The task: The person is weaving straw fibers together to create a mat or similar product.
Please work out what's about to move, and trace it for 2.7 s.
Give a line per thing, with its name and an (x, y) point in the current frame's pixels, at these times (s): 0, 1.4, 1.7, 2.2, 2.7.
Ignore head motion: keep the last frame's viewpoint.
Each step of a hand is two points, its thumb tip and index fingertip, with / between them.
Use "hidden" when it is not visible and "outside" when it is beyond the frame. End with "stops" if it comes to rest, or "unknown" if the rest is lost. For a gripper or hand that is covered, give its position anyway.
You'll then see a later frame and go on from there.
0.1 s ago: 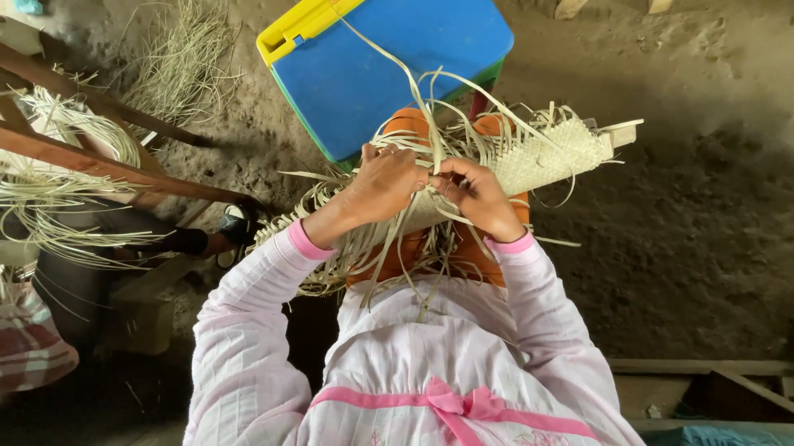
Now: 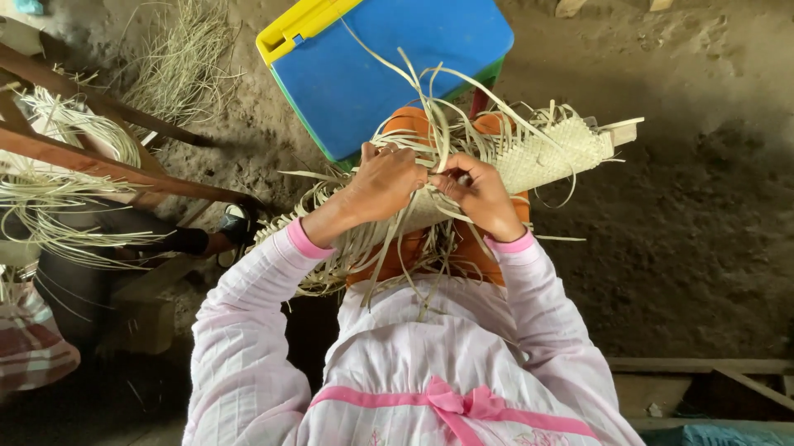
partly woven straw mat with loose fibers: (457, 186) (445, 198) (442, 196) (454, 197) (457, 194)
left hand: (418, 182)/(411, 191) (427, 195)/(415, 205) (438, 199)/(424, 202) (441, 200)/(430, 210) (443, 196)/(433, 206)
right hand: (430, 181)/(432, 175) (436, 212)/(434, 222) (442, 210)/(441, 216) (448, 212)/(447, 213) (449, 209)/(451, 209)

